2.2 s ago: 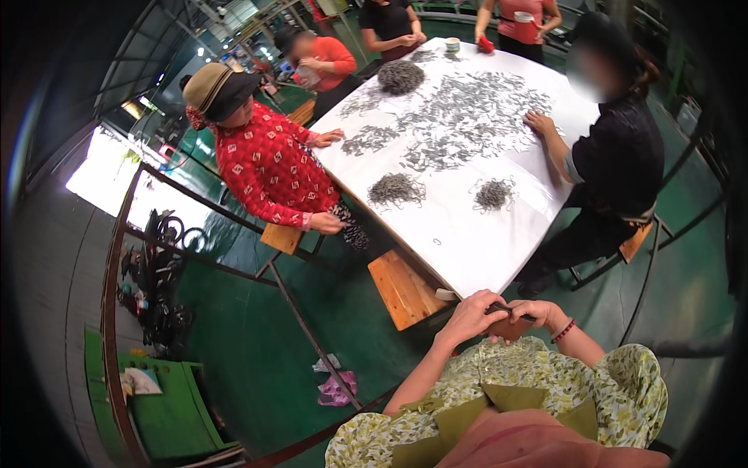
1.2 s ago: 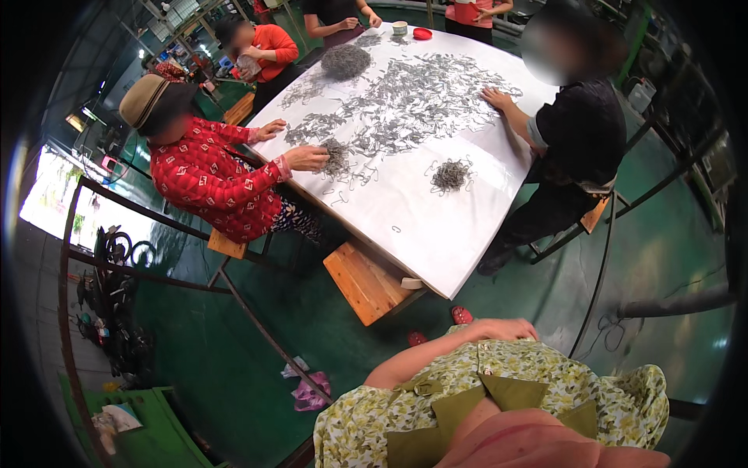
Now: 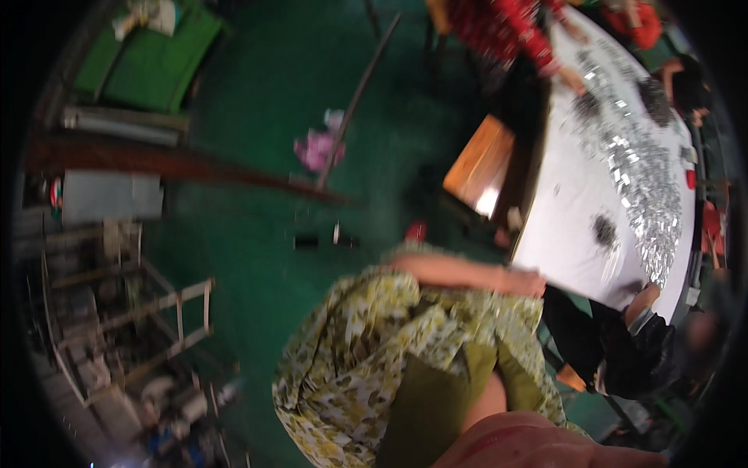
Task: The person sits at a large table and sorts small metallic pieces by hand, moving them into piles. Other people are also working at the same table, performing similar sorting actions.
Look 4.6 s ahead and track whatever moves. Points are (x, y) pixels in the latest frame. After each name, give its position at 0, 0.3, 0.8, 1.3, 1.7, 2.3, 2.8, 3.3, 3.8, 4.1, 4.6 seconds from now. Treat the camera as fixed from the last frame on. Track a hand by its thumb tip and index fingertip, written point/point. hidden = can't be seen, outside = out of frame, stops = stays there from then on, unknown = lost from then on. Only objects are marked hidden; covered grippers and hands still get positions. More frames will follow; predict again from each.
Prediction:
wooden-seat stool: (483, 167) (483, 167) (483, 167) (483, 167) (483, 167) (483, 167) (483, 167) (483, 167) (483, 167) (497, 170) (492, 169)
left hand: (534, 299)/(535, 298) (519, 315)/(506, 296) (512, 308)/(510, 299) (477, 271)/(462, 271) (479, 280)/(476, 270) (432, 278)/(438, 260) (441, 275)/(444, 258) (457, 273)/(462, 258) (458, 249)/(464, 233) (469, 198)/(471, 187) (419, 162)/(422, 160)
right hand: (660, 290)/(666, 290) (655, 254)/(661, 251) (646, 248)/(651, 244) (539, 330)/(519, 327) (516, 331)/(512, 329) (503, 319)/(509, 313) (495, 316)/(495, 310) (500, 323)/(504, 314) (484, 306)/(476, 286) (485, 266)/(477, 250) (507, 236)/(511, 231)

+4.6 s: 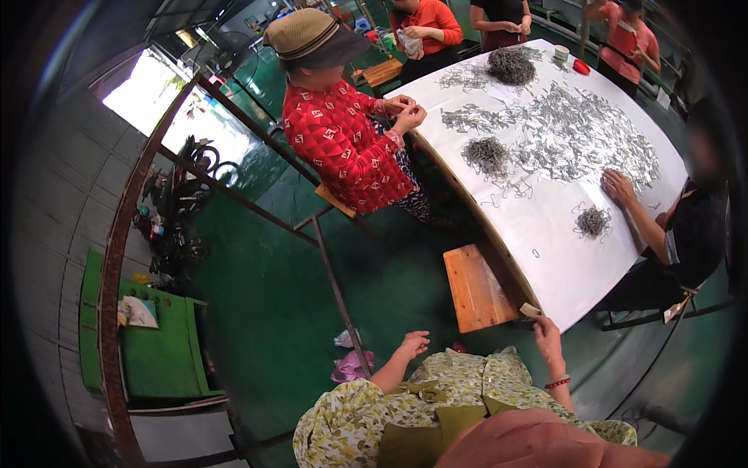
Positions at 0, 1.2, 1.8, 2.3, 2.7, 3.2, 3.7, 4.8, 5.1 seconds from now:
wooden-seat stool: (483, 287) (483, 287) (481, 289) (480, 290) (480, 290) (480, 290) (480, 290) (487, 293) (475, 321)
left hand: (429, 337)/(429, 332) (376, 265)/(381, 265) (367, 245)/(372, 245) (343, 249)/(348, 249) (355, 249)/(361, 249) (348, 255)/(352, 256) (355, 245)/(360, 245) (323, 257)/(327, 258) (331, 248)/(335, 249)
right hand: (537, 325)/(536, 318) (494, 343)/(492, 345) (484, 331)/(477, 332) (467, 344)/(466, 341) (466, 351)/(468, 345) (470, 354)/(470, 350) (485, 374)/(484, 372) (477, 329)/(475, 338) (462, 365)/(462, 370)

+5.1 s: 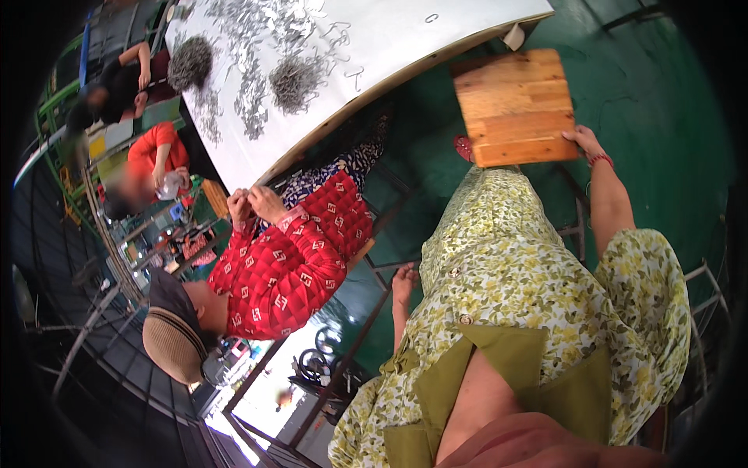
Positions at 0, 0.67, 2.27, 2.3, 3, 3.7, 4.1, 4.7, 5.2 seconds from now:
wooden-seat stool: (515, 108) (539, 128) hidden hidden hidden hidden hidden hidden hidden
small metal clip: hidden hidden hidden hidden hidden (420, 126) (424, 127) (432, 94) (431, 115)
left hand: (411, 270)/(412, 263) (394, 255)/(396, 247) (386, 81)/(382, 84) (388, 82)/(384, 83) (405, 108)/(408, 102) (423, 128)/(421, 127) (427, 128)/(426, 126) (433, 98)/(434, 93) (436, 117)/(436, 113)
right hand: (564, 133)/(569, 133) (576, 162)/(576, 167) (425, 2)/(416, 5) (417, 11)/(409, 14) (389, 44)/(385, 43) (365, 58)/(364, 52) outside (361, 10)/outside outside

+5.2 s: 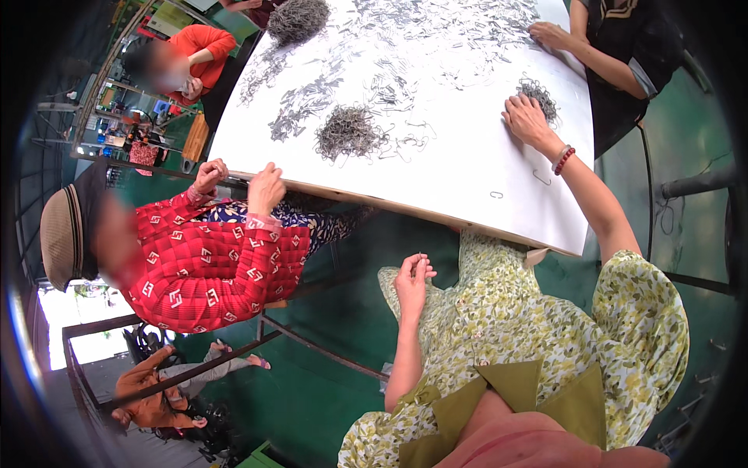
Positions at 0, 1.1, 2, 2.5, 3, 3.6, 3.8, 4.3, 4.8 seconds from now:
small metal clip: (421, 255) (435, 231) (408, 247) (411, 249) (433, 219) (407, 199) (411, 205) (395, 213) (404, 226)
left hand: (424, 260)/(425, 256) (434, 234)/(435, 230) (411, 252)/(410, 249) (411, 253)/(411, 249) (434, 226)/(433, 222) (402, 217)/(397, 217) (401, 221)/(395, 220) (395, 217)/(393, 213) (405, 230)/(403, 227)
right hand: (508, 111)/(508, 99) (470, 96)/(469, 94) (448, 108)/(446, 110) (491, 119)/(488, 116) (484, 84)/(478, 76) (414, 190)/(408, 181) (417, 195)/(412, 183) (414, 215)/(399, 205) (471, 105)/(469, 104)

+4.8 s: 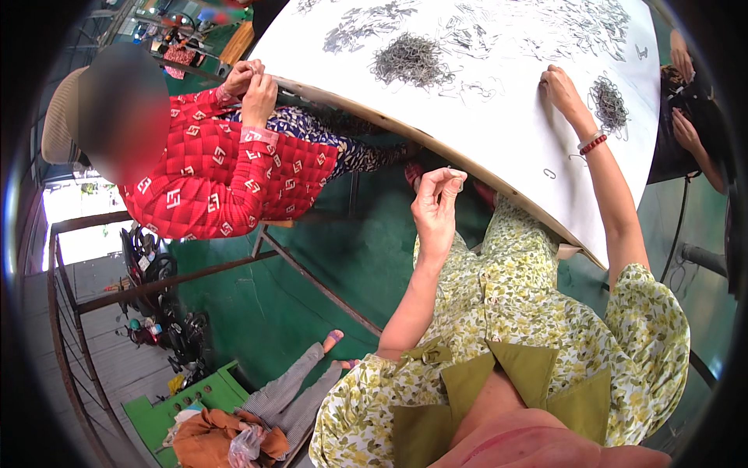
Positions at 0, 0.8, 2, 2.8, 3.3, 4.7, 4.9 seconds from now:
small metal clip: (456, 173) (486, 177) (494, 185) (507, 188) (504, 174) (496, 150) (495, 165)
metal wire hook: hidden hidden (458, 86) (500, 141) (500, 150) (488, 165) (492, 173)
left hand: (457, 178)/(455, 174) (485, 181)/(482, 178) (460, 101)/(461, 98) (502, 149)/(503, 147) (496, 162)/(498, 162) (485, 173)/(483, 172) (490, 179)/(484, 176)
right hand: (547, 79)/(545, 78) (502, 151)/(494, 143) (497, 191)/(496, 186) (511, 191)/(512, 190) (509, 181)/(512, 178) (502, 148)/(493, 136) (504, 163)/(496, 144)

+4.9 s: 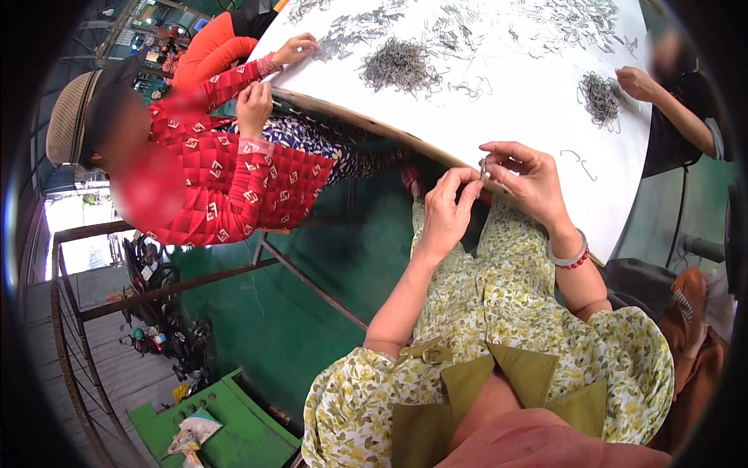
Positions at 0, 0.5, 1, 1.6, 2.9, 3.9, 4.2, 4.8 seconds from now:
small metal clip: (484, 170) (481, 192) (475, 204) (479, 185) (442, 197) (425, 191) (422, 191) (418, 200)
left hand: (480, 184)/(475, 180) (467, 123)/(465, 121) (473, 104)/(472, 98) (469, 174)/(465, 169) (428, 199)/(427, 195) (421, 197)/(418, 195) (416, 196)/(414, 195) (414, 205)/(411, 203)
right hand: (492, 167)/(484, 149) (489, 196)/(483, 185) (484, 205)/(478, 195) (486, 180)/(481, 172) (534, 31)/outside outside outside outside

